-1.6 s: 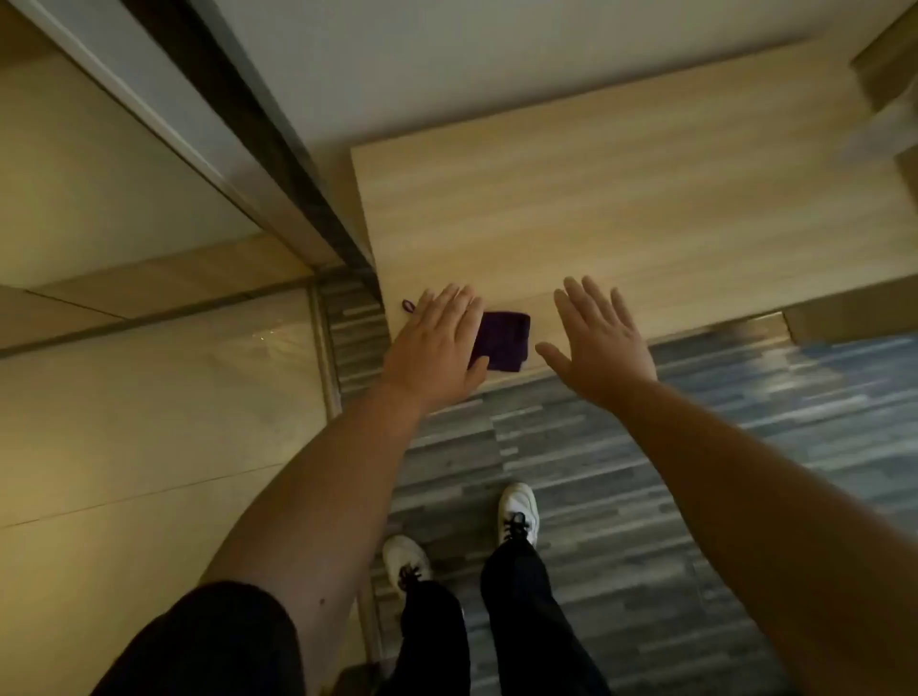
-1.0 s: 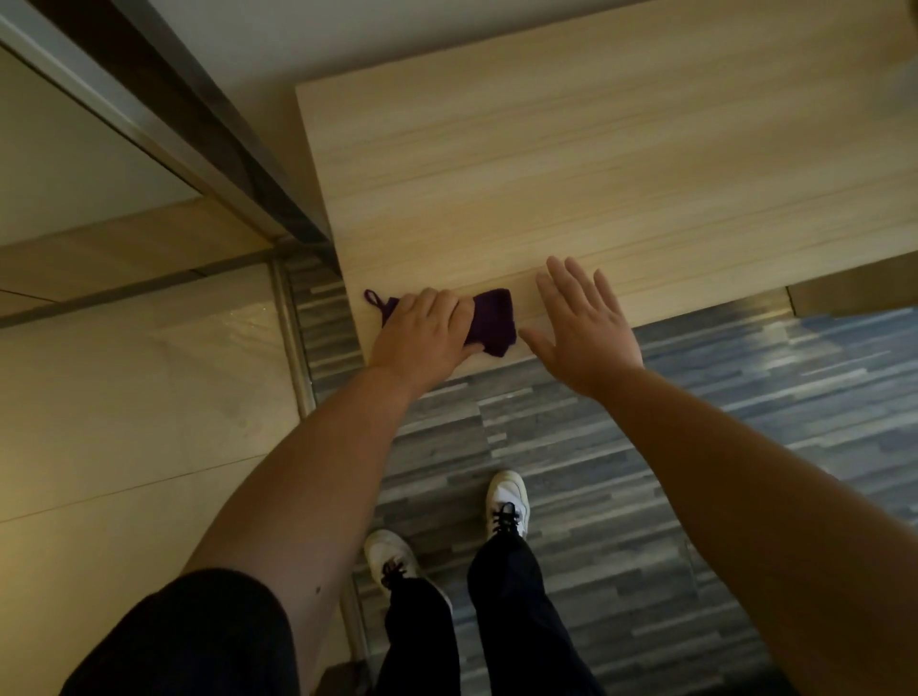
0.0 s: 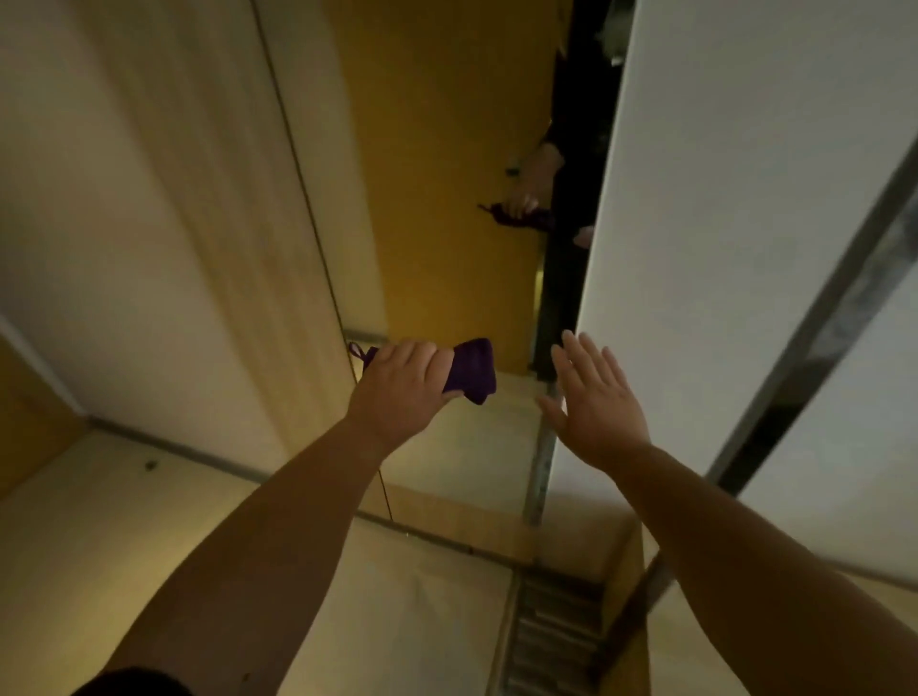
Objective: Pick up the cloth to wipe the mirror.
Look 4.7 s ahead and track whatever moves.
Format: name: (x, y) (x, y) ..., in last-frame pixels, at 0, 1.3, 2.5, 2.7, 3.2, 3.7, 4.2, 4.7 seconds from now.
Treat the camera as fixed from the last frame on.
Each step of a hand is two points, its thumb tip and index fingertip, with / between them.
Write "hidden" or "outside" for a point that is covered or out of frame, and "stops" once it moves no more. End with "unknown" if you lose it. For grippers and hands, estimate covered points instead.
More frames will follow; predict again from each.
purple cloth: (439, 370) outside (337, 95) (332, 83) outside (388, 85) outside outside
left hand: (460, 384)/(434, 360) outside (359, 123)/(350, 69) (340, 86)/(342, 52) outside (407, 123)/(403, 61) outside outside
right hand: (537, 389)/(555, 341) outside outside outside outside outside outside outside

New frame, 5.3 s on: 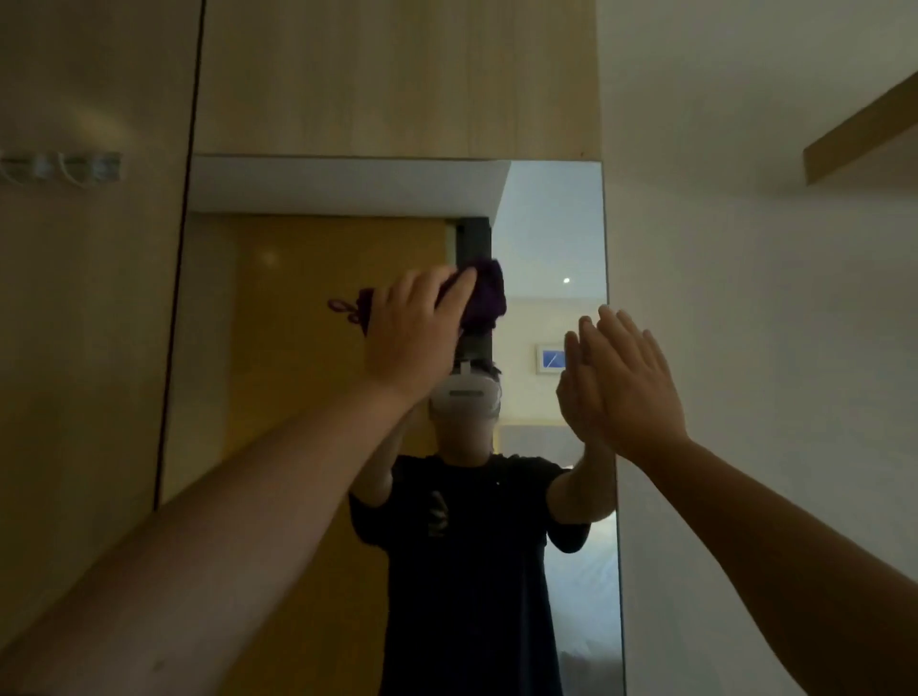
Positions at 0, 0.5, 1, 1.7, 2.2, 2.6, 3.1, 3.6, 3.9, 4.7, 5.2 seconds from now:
purple cloth: (435, 301) (521, 328) (518, 535) (557, 481) (492, 573) (223, 584) (198, 623) (229, 694) outside outside (341, 669)
left hand: (453, 319)/(458, 275) (552, 355)/(551, 304) (534, 541)/(558, 514) (571, 492)/(593, 461) (506, 579)/(532, 552) (225, 581)/(257, 556) (222, 622)/(222, 596) (255, 694)/(265, 665) outside outside (348, 673)/(370, 637)
right hand: (578, 366)/(583, 330) (630, 359)/(637, 325) (632, 399)/(633, 366) (634, 403)/(637, 363) (616, 440)/(619, 401) (375, 602)/(383, 536) (333, 661)/(351, 597) (342, 651)/(355, 590) (342, 654)/(355, 594) (441, 688)/(463, 620) (496, 668)/(512, 606)

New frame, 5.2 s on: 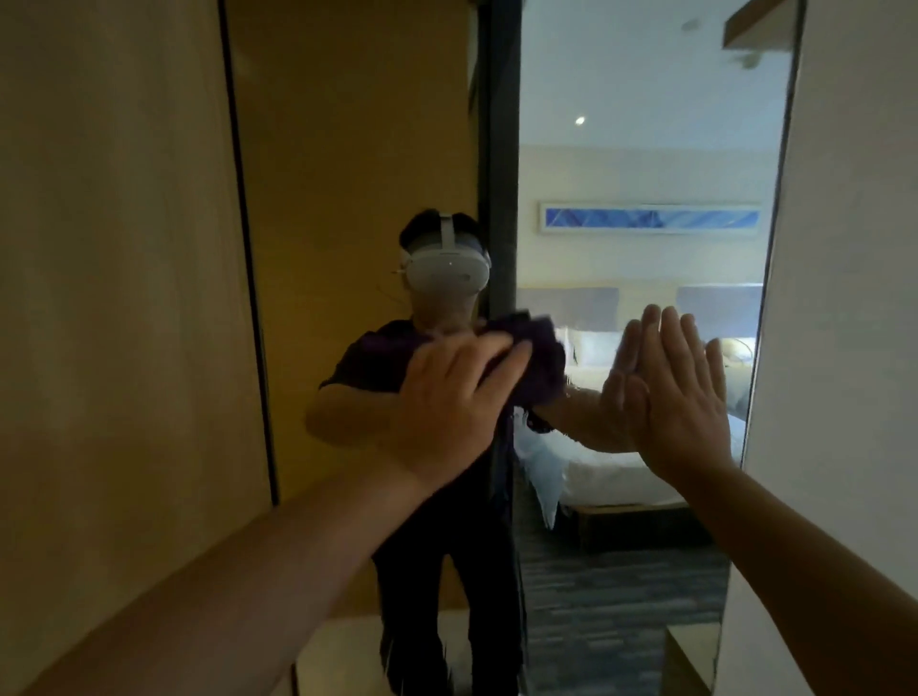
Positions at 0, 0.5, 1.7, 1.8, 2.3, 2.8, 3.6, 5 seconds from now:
purple cloth: (485, 367) (559, 505) (628, 576) (633, 574) (716, 278) (680, 639) (383, 563) (377, 631)
left hand: (494, 369)/(513, 337) (576, 511)/(594, 483) (653, 609)/(675, 580) (656, 584)/(680, 562) (737, 284)/(749, 255) (703, 655)/(717, 626) (397, 560)/(412, 528) (392, 627)/(405, 611)
right hand: (632, 373)/(651, 317) (638, 380)/(658, 325) (751, 330)/(763, 285) (758, 331)/(768, 285) (783, 343)/(794, 299) (791, 459)/(797, 410) (525, 561)/(549, 480) (461, 656)/(468, 605)

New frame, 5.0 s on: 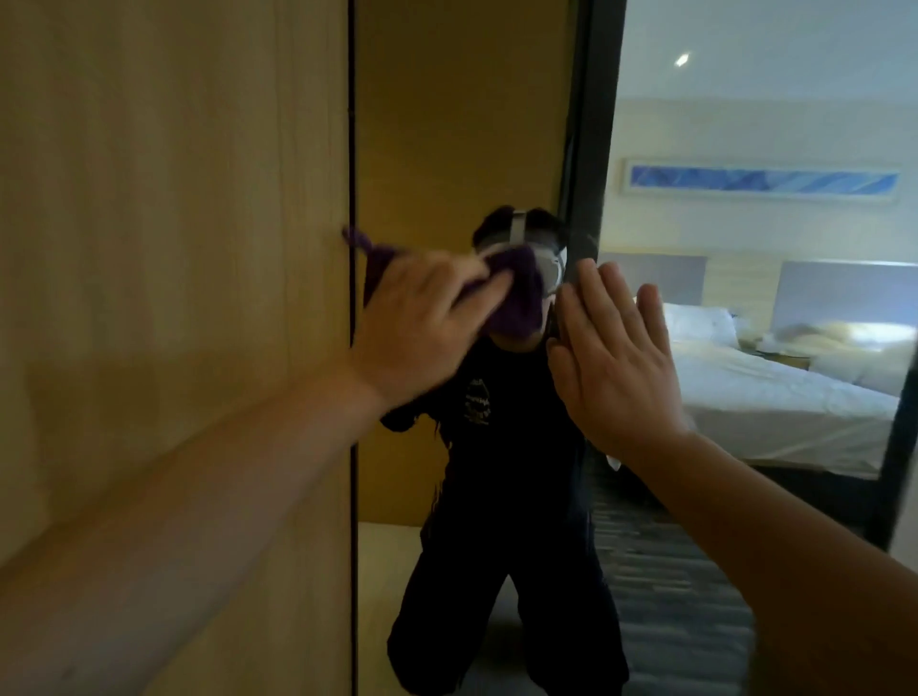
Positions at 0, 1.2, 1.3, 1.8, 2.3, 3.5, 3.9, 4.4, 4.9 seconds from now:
purple cloth: (456, 291) (564, 525) (557, 549) (626, 278) (675, 464) (754, 597) (874, 284) (847, 471) (758, 639)
left hand: (474, 294)/(494, 263) (585, 535)/(612, 511) (581, 564)/(606, 539) (641, 282)/(669, 243) (694, 471)/(728, 443) (781, 620)/(815, 594) (888, 298)/outside (872, 490)/(911, 458) (788, 659)/(808, 633)
right hand: (559, 337)/(572, 278) (724, 353)/(733, 291) (723, 351)/(731, 291) (797, 361)/(820, 298) (801, 370)/(819, 307) outside outside outside outside

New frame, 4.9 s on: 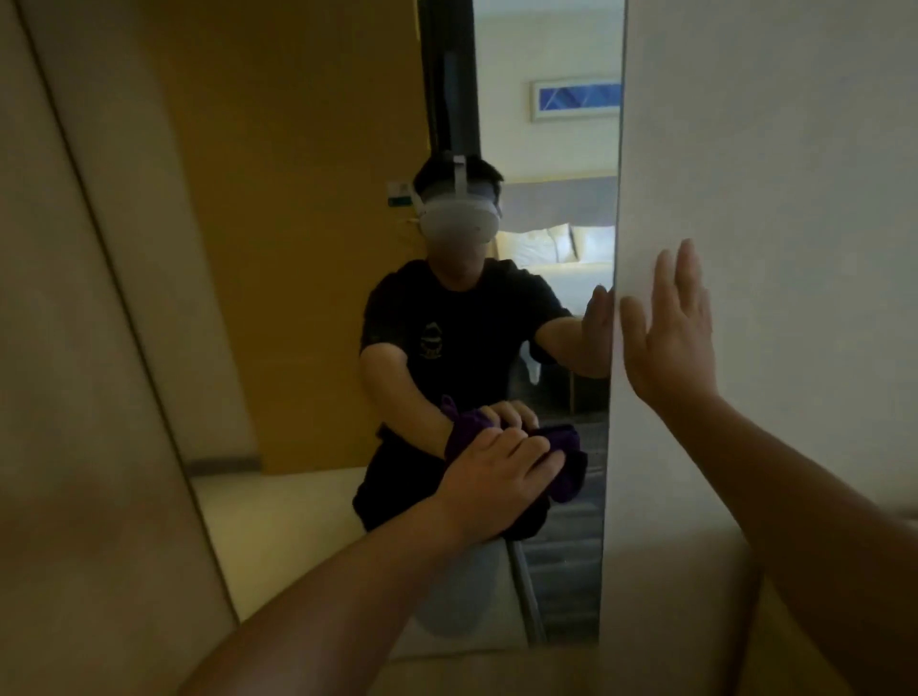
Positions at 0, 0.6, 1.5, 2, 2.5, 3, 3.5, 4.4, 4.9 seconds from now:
purple cloth: (518, 459) (241, 484) (307, 655) (282, 499) (362, 575) (371, 646) (419, 496) (430, 382) (476, 661)
left hand: (537, 468)/(555, 446) (264, 482)/(262, 452) (316, 653)/(340, 636) (305, 497)/(306, 476) (378, 565)/(393, 548) (384, 649)/(406, 624) (437, 490)/(450, 474) (443, 383)/(456, 355) (489, 670)/(514, 654)
right hand: (631, 297)/(667, 252) (362, 488)/(371, 434) (377, 482)/(370, 441) (383, 485)/(376, 442) (460, 483)/(458, 443) (459, 477)/(460, 438) (516, 486)/(527, 444) (532, 490)/(529, 450) (536, 481)/(532, 449)

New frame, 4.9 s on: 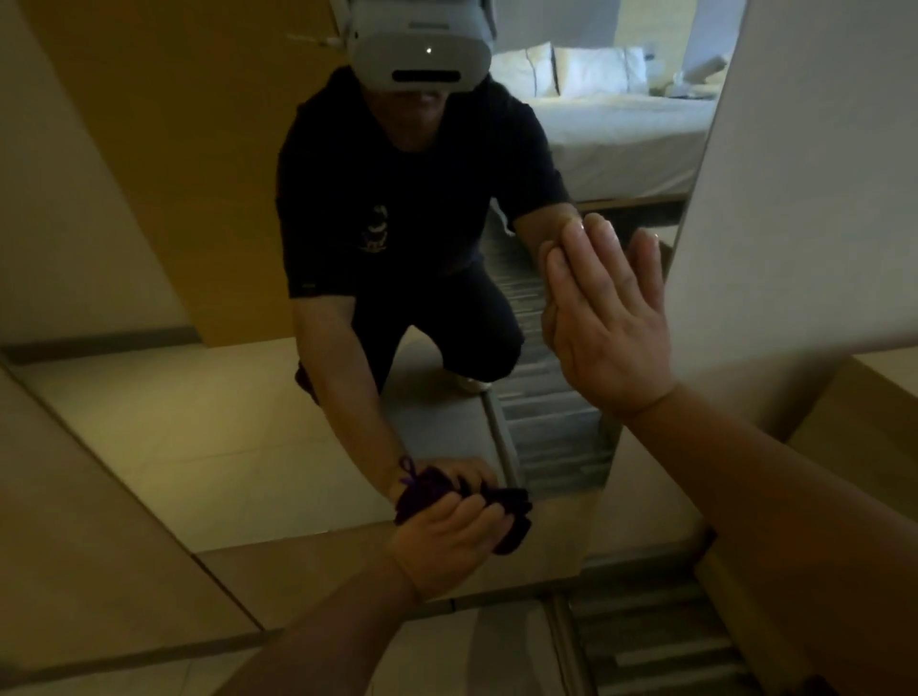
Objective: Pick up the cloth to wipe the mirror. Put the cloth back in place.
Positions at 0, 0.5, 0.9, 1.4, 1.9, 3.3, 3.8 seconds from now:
purple cloth: (465, 517) (510, 134) (559, 422) (483, 532) (484, 461) hidden outside
left hand: (481, 524)/(509, 506) (532, 138)/(567, 86) (582, 423)/(607, 400) (498, 572)/(520, 535) (539, 434)/(547, 447) unknown
right hand: (555, 295)/(558, 239) (731, 224)/(763, 152) (704, 237)/(745, 172) (697, 242)/(743, 173) (785, 303)/(705, 236) unknown

